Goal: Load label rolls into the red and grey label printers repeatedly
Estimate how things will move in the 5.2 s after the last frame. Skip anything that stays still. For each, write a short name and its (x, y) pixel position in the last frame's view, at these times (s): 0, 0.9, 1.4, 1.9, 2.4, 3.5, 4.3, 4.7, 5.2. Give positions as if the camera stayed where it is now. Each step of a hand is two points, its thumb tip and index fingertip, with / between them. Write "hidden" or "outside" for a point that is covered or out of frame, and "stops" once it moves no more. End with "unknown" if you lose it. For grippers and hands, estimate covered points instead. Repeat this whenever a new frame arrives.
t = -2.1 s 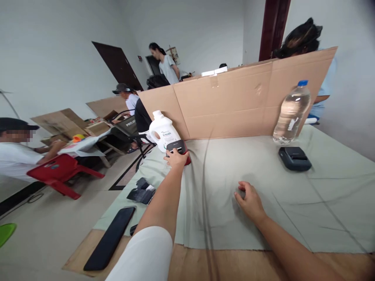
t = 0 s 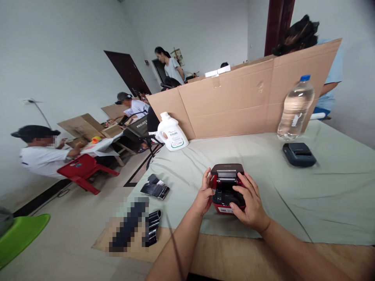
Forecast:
black label roll with long wavy tail: (227, 192) (230, 189) (199, 187) (182, 189) (182, 189) (182, 189) (177, 187) (167, 200) (167, 200)
black label roll with wide glossy tail: (156, 190) (156, 190) (156, 190) (149, 197) (165, 200) (234, 180) (229, 180) (229, 180) (228, 194)
left hand: (214, 194)/(210, 168) (231, 188)/(234, 184) (201, 179)/(201, 174) (168, 193)/(169, 184) (165, 194)/(166, 190) (225, 183)/(227, 188) (190, 192)/(186, 196) (213, 178)/(213, 166) (214, 180)/(221, 176)
right hand: (233, 204)/(231, 189) (251, 179)/(247, 177) (249, 179)/(246, 177) (247, 180)/(244, 177) (246, 180)/(245, 177) (247, 179)/(244, 176) (240, 198)/(235, 191) (240, 197)/(239, 180) (234, 214)/(229, 196)

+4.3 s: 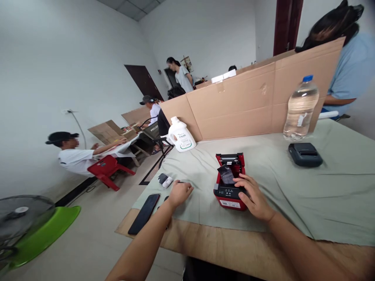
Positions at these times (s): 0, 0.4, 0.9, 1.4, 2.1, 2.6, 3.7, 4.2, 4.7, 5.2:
red and black label printer: (231, 186) (231, 185) (231, 185) (232, 184) (231, 183) (232, 185) (191, 153) stops
black label roll with long wavy tail: (184, 183) (176, 195) stops
black label roll with wide glossy tail: (227, 175) (227, 175) (228, 188) (231, 191) (230, 191) (230, 190) hidden hidden hidden hidden
left hand: (195, 188)/(192, 191) (215, 174)/(216, 165) (216, 176)/(222, 173) (222, 168)/(227, 164) (220, 190)/(223, 181) (214, 185)/(220, 178) (180, 151)/(184, 153) (220, 184)/(220, 178) (223, 193)/(221, 183) (220, 191)/(221, 183)
right hand: (240, 193)/(235, 187) (240, 192)/(240, 177) (233, 207)/(230, 191) (232, 202)/(226, 193) (229, 201)/(234, 183) (249, 181)/(246, 177) (239, 192)/(238, 186) (234, 196)/(233, 186) (235, 205)/(235, 190) (235, 204)/(235, 191)

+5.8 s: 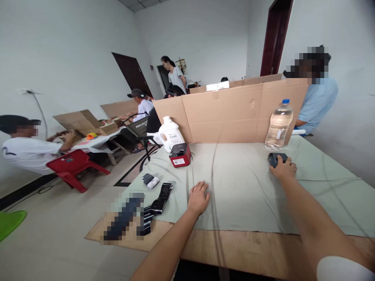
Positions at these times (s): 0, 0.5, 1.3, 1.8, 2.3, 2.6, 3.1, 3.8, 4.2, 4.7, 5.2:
dark grey label printer: (278, 161) (257, 170) (220, 189) (223, 186) (224, 188) (224, 189) (223, 192) (224, 191) (225, 191) (221, 190) (220, 193)
left hand: (207, 193)/(208, 185) (207, 193)/(208, 185) (213, 182)/(213, 177) (216, 183)/(216, 174) (216, 185)/(215, 174) (215, 184)/(213, 174) (215, 188)/(216, 178) (215, 190)/(216, 181) (215, 190)/(217, 180) (219, 188)/(219, 184) (214, 184)/(218, 183)
right hand: (270, 165)/(279, 157) (252, 176)/(258, 166) (225, 183)/(227, 178) (225, 188)/(233, 173) (225, 190)/(232, 173) (226, 188)/(232, 173) (227, 191)/(229, 175) (230, 183)/(230, 174) (228, 185)/(225, 182) (226, 190)/(220, 180) (220, 193)/(223, 178)

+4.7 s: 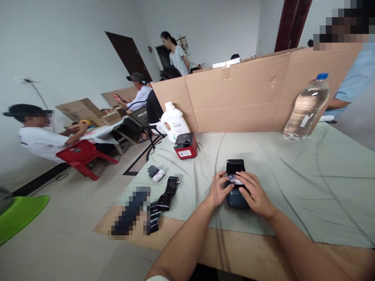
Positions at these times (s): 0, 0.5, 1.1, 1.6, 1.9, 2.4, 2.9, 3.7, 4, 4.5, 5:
dark grey label printer: (237, 190) (234, 190) (234, 189) (234, 189) (234, 189) (236, 190) (235, 190) (237, 192) (239, 195) (231, 186) (299, 153)
black label roll with striped tail: (154, 217) (154, 217) (154, 217) (156, 216) (174, 262) (237, 189) (234, 192) (238, 200) (238, 203) (230, 191) hidden
white label roll with short black tail: (234, 180) (233, 182) (191, 202) (187, 210) stops
left hand: (232, 185)/(232, 179) (226, 180)/(231, 179) (183, 204)/(192, 200) (149, 213)/(155, 200) (177, 255)/(186, 233) (233, 185)/(236, 180) (219, 172)/(219, 165) (233, 182)/(231, 175) (236, 186)/(233, 173) (226, 175)/(223, 167) (240, 188)/(237, 189)
right hand: (242, 188)/(235, 177) (234, 190)/(237, 173) (235, 190)/(236, 176) (235, 190)/(235, 177) (237, 187)/(235, 177) (245, 180)/(239, 176) (239, 189)/(239, 194) (246, 180)/(243, 177) (238, 186)/(241, 176) (239, 182)/(240, 174) (307, 144)/(301, 149)

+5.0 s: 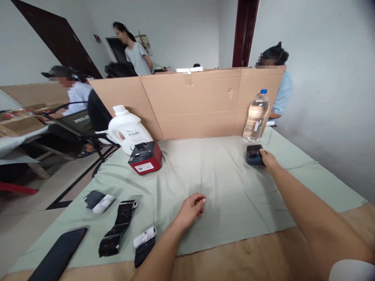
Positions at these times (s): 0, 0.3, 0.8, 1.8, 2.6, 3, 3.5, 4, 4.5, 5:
red and black label printer: (145, 158) (145, 158) (145, 158) (152, 158) (206, 197) stops
black label roll with wide glossy tail: hidden hidden hidden hidden (209, 210) (203, 209) (206, 209) (205, 203) (205, 197) (180, 214)
left hand: (208, 199)/(206, 200) (208, 202)/(208, 200) (180, 181)/(181, 173) (161, 158)/(147, 153) (221, 220)/(205, 199) (186, 199)/(189, 177) (186, 207)/(189, 174) (187, 204)/(191, 173) (205, 195)/(208, 190) (176, 205)/(180, 191)
right hand: (260, 147)/(256, 151) (268, 145)/(265, 150) (202, 201)/(201, 201) (203, 202)/(200, 204) (220, 184)/(215, 173) (212, 213)/(208, 206) (212, 208)/(213, 188) (224, 188)/(222, 179) (223, 183)/(219, 181) (222, 183)/(218, 181)

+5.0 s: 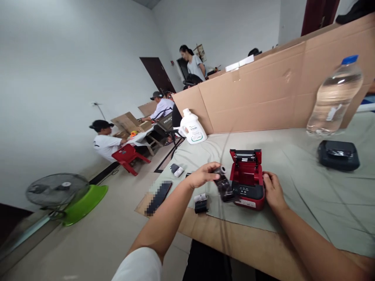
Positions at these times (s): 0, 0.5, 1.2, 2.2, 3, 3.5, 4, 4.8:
black label roll with long wavy tail: (187, 186) (187, 186) (212, 179) (246, 183) (245, 190) (245, 190) (249, 194) hidden
black label roll with wide glossy tail: (223, 183) (174, 191) (175, 191) (175, 191) (175, 191) (175, 191) (175, 191) hidden
left hand: (221, 178)/(224, 170) (176, 186)/(181, 178) (206, 177)/(211, 173) (246, 172)/(252, 172) (230, 180)/(240, 177) (231, 184)/(237, 178) (236, 187)/(233, 168) unknown
right hand: (265, 174)/(262, 172) (265, 174)/(261, 172) (265, 173)/(261, 172) (255, 193)/(249, 187) (244, 196)/(248, 178) (254, 192)/(251, 178) (268, 176)/(261, 169) (249, 183)/(248, 179)

